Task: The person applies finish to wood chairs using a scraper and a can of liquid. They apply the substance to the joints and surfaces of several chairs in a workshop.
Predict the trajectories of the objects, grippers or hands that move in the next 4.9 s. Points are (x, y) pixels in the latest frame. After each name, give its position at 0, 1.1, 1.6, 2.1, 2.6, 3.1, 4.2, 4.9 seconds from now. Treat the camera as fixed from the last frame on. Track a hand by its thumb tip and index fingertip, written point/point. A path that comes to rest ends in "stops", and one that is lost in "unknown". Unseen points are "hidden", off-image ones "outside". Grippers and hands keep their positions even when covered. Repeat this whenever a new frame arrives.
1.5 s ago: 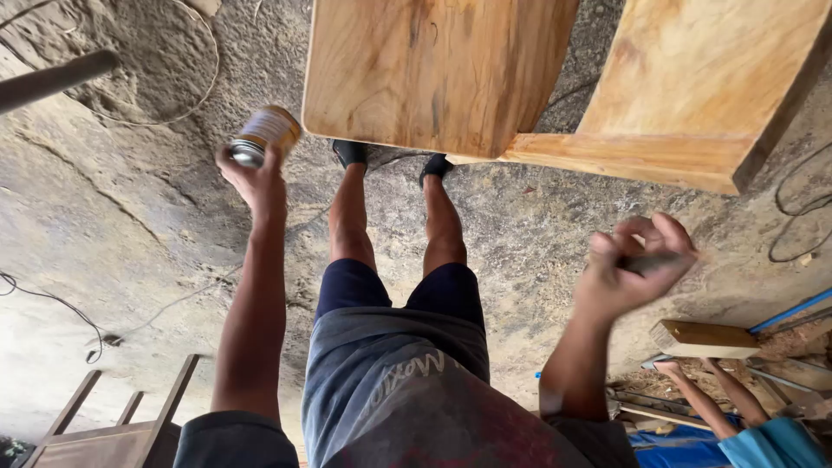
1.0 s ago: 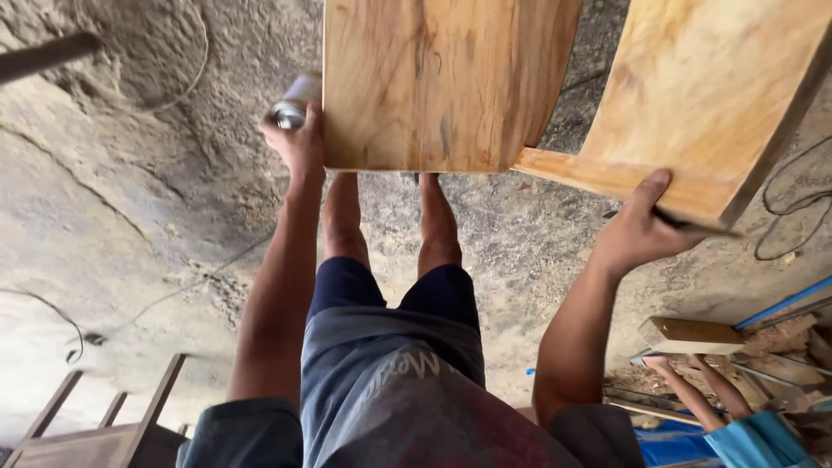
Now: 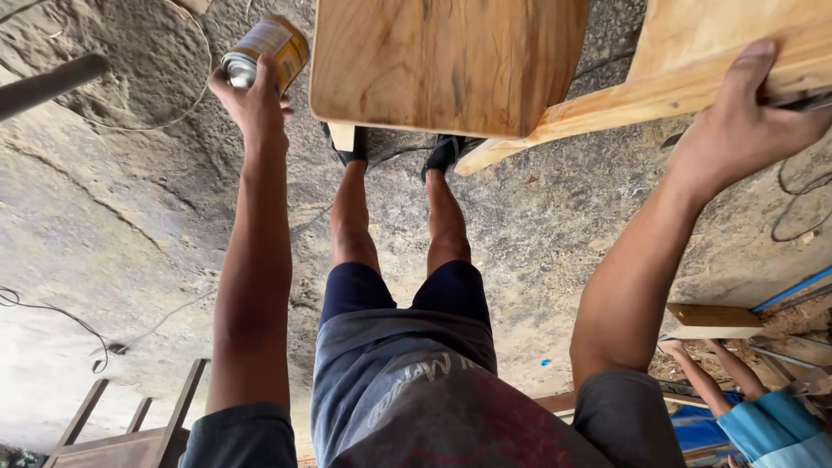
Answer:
light wooden chair: (494, 65) (518, 73) stops
tin can with yellow label: (266, 55) (326, 193) (299, 188) (303, 191) (300, 193) (305, 193) (451, 249) (383, 307)
round metal can lid: (242, 72) (312, 207) (286, 204) (290, 206) (287, 207) (292, 206) (439, 266) (365, 326)
knife-like metal scraper: (796, 100) (354, 99) (355, 92) (356, 93) (349, 95) (340, 98) (480, 223) (410, 282)
left hand: (268, 61)/(227, 67) (341, 217)/(289, 184) (319, 213)/(262, 187) (322, 215)/(268, 190) (319, 215)/(265, 191) (324, 215)/(269, 190) (459, 278)/(426, 244) (385, 334)/(357, 306)
right hand: (766, 51)/(789, 47) (378, 117)/(363, 96) (372, 110)/(364, 88) (374, 115)/(361, 98) (374, 110)/(362, 97) (363, 109)/(352, 96) (473, 234)/(474, 221) (397, 293)/(406, 284)

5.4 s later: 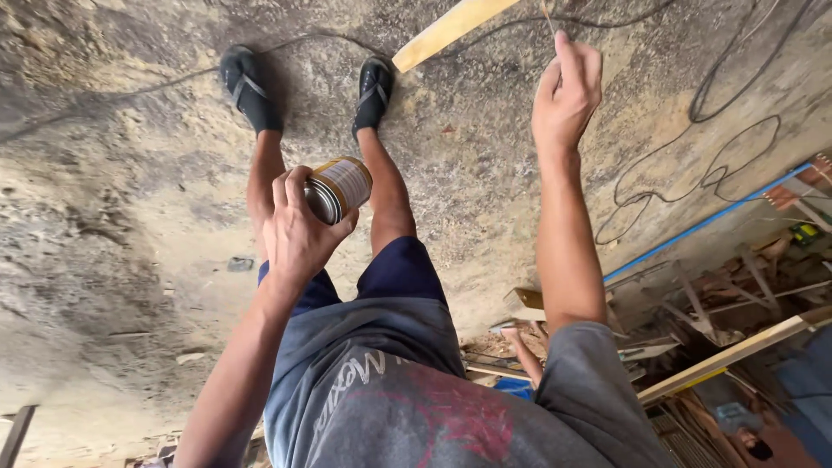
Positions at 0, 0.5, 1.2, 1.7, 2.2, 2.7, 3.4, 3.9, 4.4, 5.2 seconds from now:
tin can with yellow label: (339, 189) (397, 173) outside outside outside outside outside outside outside outside
round metal can lid: (321, 202) (375, 187) outside outside outside outside outside outside outside outside
knife-like metal scraper: (553, 29) (538, 64) outside (567, 41) (550, 25) outside outside outside outside outside
left hand: (355, 214)/(305, 169) (412, 201)/(360, 157) outside outside outside outside outside outside outside outside
right hand: (563, 58)/(562, 32) (533, 81)/(538, 61) (561, 1)/outside (566, 60)/(572, 43) (553, 58)/(559, 34) (555, 24)/(570, 3) (532, 9)/outside (542, 15)/outside (533, 2)/outside outside

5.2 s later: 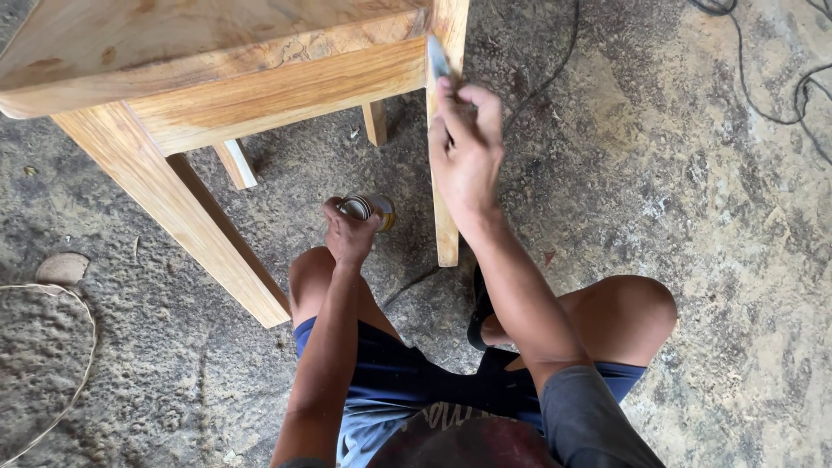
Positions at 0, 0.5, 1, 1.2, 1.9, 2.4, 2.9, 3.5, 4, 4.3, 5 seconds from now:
tin can with yellow label: (369, 212) (370, 210) (367, 214) (369, 214) (361, 210) (360, 253) (386, 243) (348, 254) (300, 231) (353, 226) (353, 234)
round metal can lid: (354, 209) (355, 209) (352, 211) (354, 210) (344, 213) (303, 278) (312, 283) hidden hidden hidden hidden
knife-like metal scraper: (439, 62) (436, 48) (445, 36) (441, 46) (474, 129) (407, 231) (406, 226) (406, 220) (410, 161) (413, 119) (417, 88)
left hand: (380, 213)/(335, 198) (382, 214)/(336, 199) (378, 217)/(335, 202) (379, 217)/(337, 199) (376, 216)/(327, 200) (354, 296)/(289, 245) (343, 308)/(297, 238) (299, 255)/(327, 215) (253, 251)/(283, 217) (312, 232)/(338, 212) (311, 234)/(332, 213)
right hand: (437, 109)/(439, 80) (436, 97)/(438, 64) (448, 94)/(450, 56) (447, 98)/(442, 62) (473, 136)/(469, 115) (384, 281)/(379, 206) (390, 274)/(385, 214) (382, 253)/(380, 214) (427, 219)/(398, 209) (411, 144)/(420, 111) (412, 114)/(416, 86)

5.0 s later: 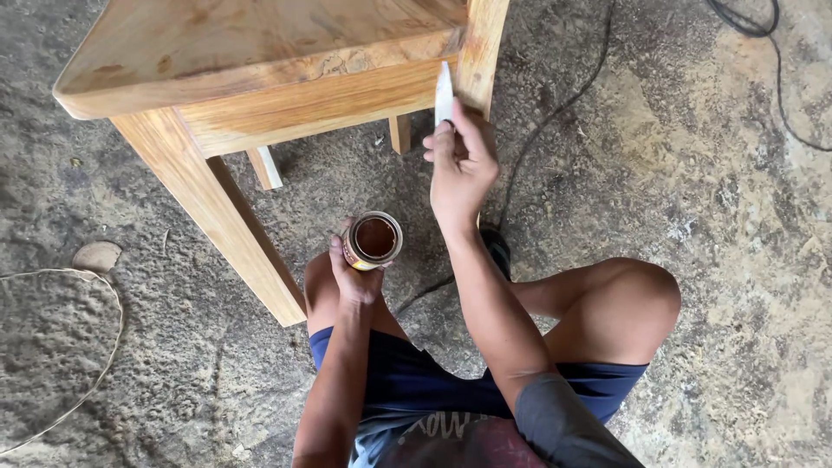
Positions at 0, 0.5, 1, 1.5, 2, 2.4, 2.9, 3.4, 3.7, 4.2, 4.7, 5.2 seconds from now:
knife-like metal scraper: (445, 104) (427, 104) (445, 101) (443, 95) (456, 97) (449, 72) (398, 177) (428, 81) (411, 159) (451, 94) (441, 94) (443, 95)
left hand: (331, 238)/(352, 219) (330, 237)/(350, 219) (333, 234)/(353, 217) (335, 233)/(355, 216) (334, 233)/(354, 216) (335, 236)/(354, 218) (334, 237)/(350, 219) (339, 236)/(356, 219) (337, 237)/(355, 218) (338, 235)/(356, 218) (334, 237)/(357, 218) (335, 237)/(372, 217)
right hand: (438, 129)/(444, 103) (437, 127)/(440, 100) (444, 121)/(455, 97) (440, 119)/(451, 98) (436, 84)/(445, 74) (439, 68)/(444, 76) (378, 161)/(387, 164) (418, 77)/(421, 78) (388, 150)/(397, 133) (453, 116)/(455, 98) (443, 121)/(448, 100) (453, 112)/(455, 99)

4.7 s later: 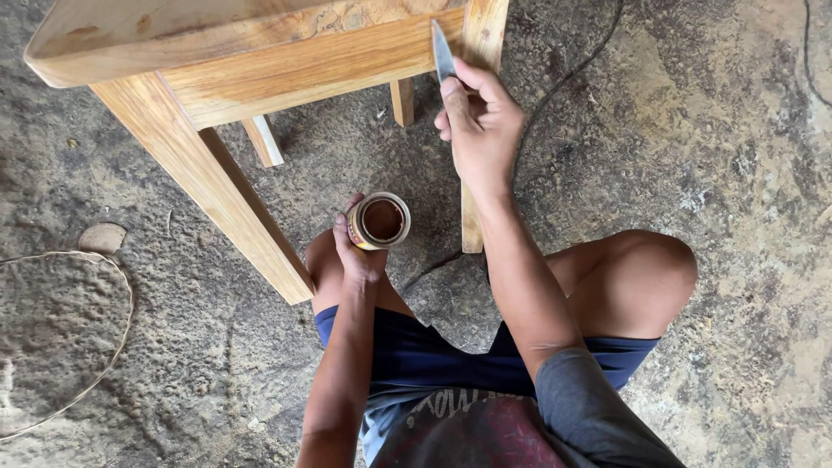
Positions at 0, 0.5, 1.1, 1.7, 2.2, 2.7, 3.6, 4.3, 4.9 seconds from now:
tin can with yellow label: (380, 221) (375, 225) (354, 198) (345, 222) (367, 185) (309, 176) (292, 168) (297, 163) (300, 167)
knife-like metal scraper: (445, 60) (447, 60) (460, 45) (435, 47) (502, 61) (487, 54) (471, 45) (468, 45) (463, 44)
left hand: (337, 216)/(360, 197) (338, 217)/(375, 195) (311, 187)/(346, 138) (302, 218)/(331, 168) (342, 163)/(392, 132) (246, 153)/(293, 91) (256, 156)/(292, 93) (258, 150)/(292, 90) (261, 147)/(296, 89)
right hand: (447, 89)/(452, 65) (457, 79)/(460, 65) (440, 44)/(448, 35) (426, 39)/(432, 47) (484, 75)/(487, 74) (495, 73)/(492, 40) (492, 66)/(487, 41) (494, 70)/(486, 49) (482, 65)/(480, 53)

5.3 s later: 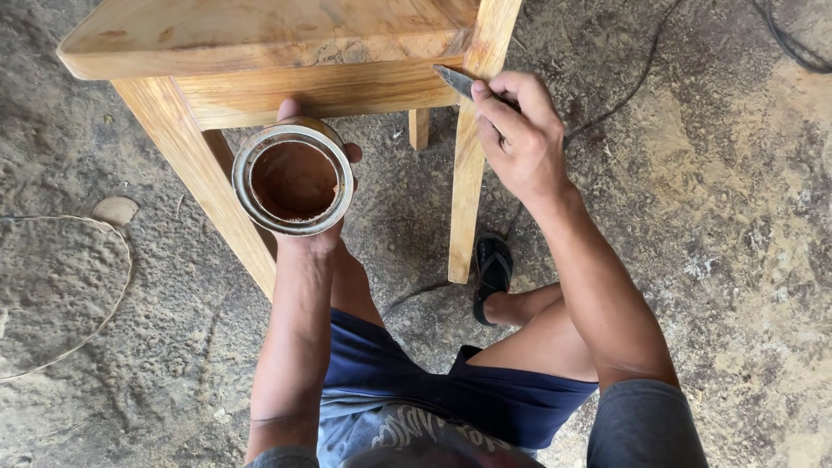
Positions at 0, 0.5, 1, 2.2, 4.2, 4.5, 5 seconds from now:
tin can with yellow label: (294, 175) (296, 174) (304, 171) (301, 175) (362, 150) (328, 180) (313, 187)
knife-like metal scraper: (463, 83) (462, 85) (465, 108) (442, 108) (497, 75) (471, 80) (473, 75)
left hand: (251, 153)/(289, 100) (255, 143)/(292, 98) (249, 143)/(294, 105) (248, 140)/(299, 108) (299, 132)/(329, 105) (255, 142)/(306, 110) (241, 150)/(297, 113)
right hand: (477, 104)/(477, 95) (475, 103)/(475, 88) (452, 93)/(456, 81) (447, 101)/(448, 72) (511, 105)/(490, 83) (505, 103)/(487, 81) (504, 101)/(491, 81)

